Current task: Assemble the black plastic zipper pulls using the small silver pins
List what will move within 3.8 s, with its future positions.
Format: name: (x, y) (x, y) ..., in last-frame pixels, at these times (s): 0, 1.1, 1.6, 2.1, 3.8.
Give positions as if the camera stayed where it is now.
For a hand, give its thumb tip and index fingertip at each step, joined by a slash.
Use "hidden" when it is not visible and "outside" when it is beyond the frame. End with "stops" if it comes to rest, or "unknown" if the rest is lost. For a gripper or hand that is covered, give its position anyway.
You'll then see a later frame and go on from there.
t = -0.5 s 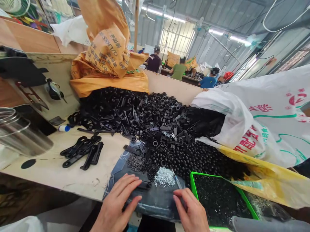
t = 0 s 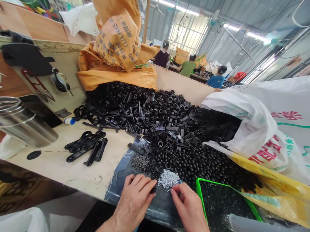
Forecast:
gray electric screwdriver: (262, 226) hidden hidden hidden (222, 205)
left hand: (151, 188)/(158, 183) (154, 188)/(160, 189) (152, 189)/(157, 193) (149, 185)/(154, 182) (153, 188)/(157, 192)

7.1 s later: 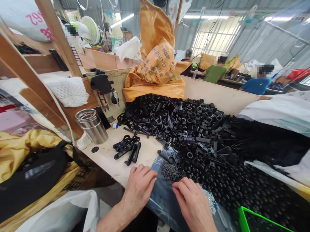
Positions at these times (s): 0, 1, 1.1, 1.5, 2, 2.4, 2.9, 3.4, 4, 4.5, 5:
small dark metal spring: hidden hidden hidden (171, 182) (169, 181) (170, 184) (173, 184) (175, 189) (173, 190) stops
left hand: (153, 176)/(156, 179) (165, 181)/(167, 187) (167, 181)/(167, 188) (166, 182)/(168, 188) (163, 180)/(167, 185) (161, 179)/(163, 186) (175, 183)/(174, 190) (174, 189)/(173, 196) (172, 189)/(169, 191) (172, 189)/(169, 193) (172, 189)/(170, 195)
right hand: (176, 186)/(175, 190) (179, 183)/(178, 187) (178, 185)/(176, 187) (175, 185)/(173, 182) (174, 185)/(171, 184) (175, 188)/(172, 188) (177, 188)/(175, 185) (177, 194)/(176, 191) (176, 199)/(174, 191) stops

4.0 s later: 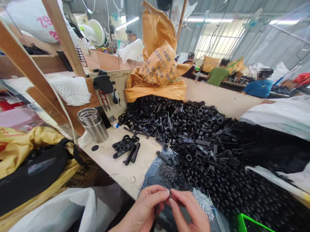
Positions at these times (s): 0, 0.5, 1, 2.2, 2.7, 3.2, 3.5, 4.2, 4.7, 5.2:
black plastic pull with ring end: (136, 153) (136, 153) (136, 153) (136, 153) (136, 152) (153, 196) (163, 208) (162, 211) (161, 213) (158, 215)
left hand: (169, 191)/(166, 194) (169, 191)/(166, 196) (169, 191)/(167, 198) (122, 157)/(124, 161) (128, 153)/(130, 154) (151, 198)/(153, 196) (158, 204)/(162, 200) (168, 209)/(164, 202) (163, 214)/(162, 209) (162, 214)/(160, 207)

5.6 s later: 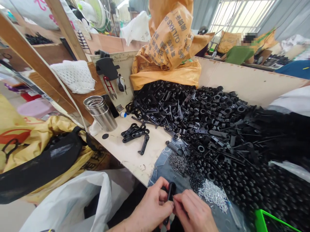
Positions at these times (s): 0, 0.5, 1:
right hand: (179, 200)/(176, 208) (179, 196)/(176, 205) (177, 199)/(175, 200)

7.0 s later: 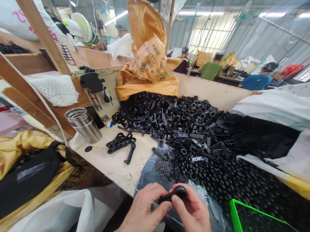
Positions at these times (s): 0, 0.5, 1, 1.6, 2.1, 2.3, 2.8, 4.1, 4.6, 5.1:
black plastic pull with ring end: (170, 197) (167, 193) (162, 194) (172, 194) (172, 194) (171, 195) (173, 195) (174, 199) stops
small round black cap: hidden hidden hidden (200, 183) (179, 197) (178, 197) (179, 197) hidden hidden hidden
left hand: (172, 202)/(172, 205) (167, 191)/(168, 208) (145, 188)/(145, 183) (170, 193)/(181, 193) (173, 195)/(180, 196) (173, 194)/(179, 195) (172, 194)/(179, 194) (182, 197)/(185, 201) (183, 199)/(185, 203) (182, 202)/(184, 204)
right hand: (176, 195)/(173, 190) (179, 199)/(173, 179) (161, 201)/(163, 188) (199, 181)/(198, 182) (182, 203)/(180, 198) (180, 203)/(179, 201) (187, 206)/(188, 197) (183, 202)/(181, 198) unknown

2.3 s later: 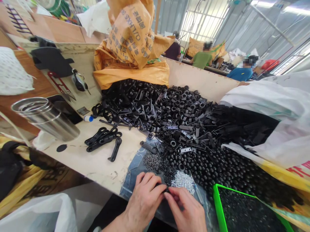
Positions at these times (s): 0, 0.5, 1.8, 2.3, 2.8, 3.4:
black plastic pull with ring end: (159, 189) (161, 189) (161, 194) stops
gray electric screwdriver: hidden hidden hidden hidden (236, 212) (221, 204)
left hand: (161, 188)/(167, 188) (160, 188)/(167, 187) (170, 190)/(172, 194) (170, 192)/(172, 196) (170, 195)/(172, 197) (170, 195)/(172, 197)
right hand: (168, 196)/(167, 193) (174, 198)/(176, 188) (170, 195)/(169, 191) unknown

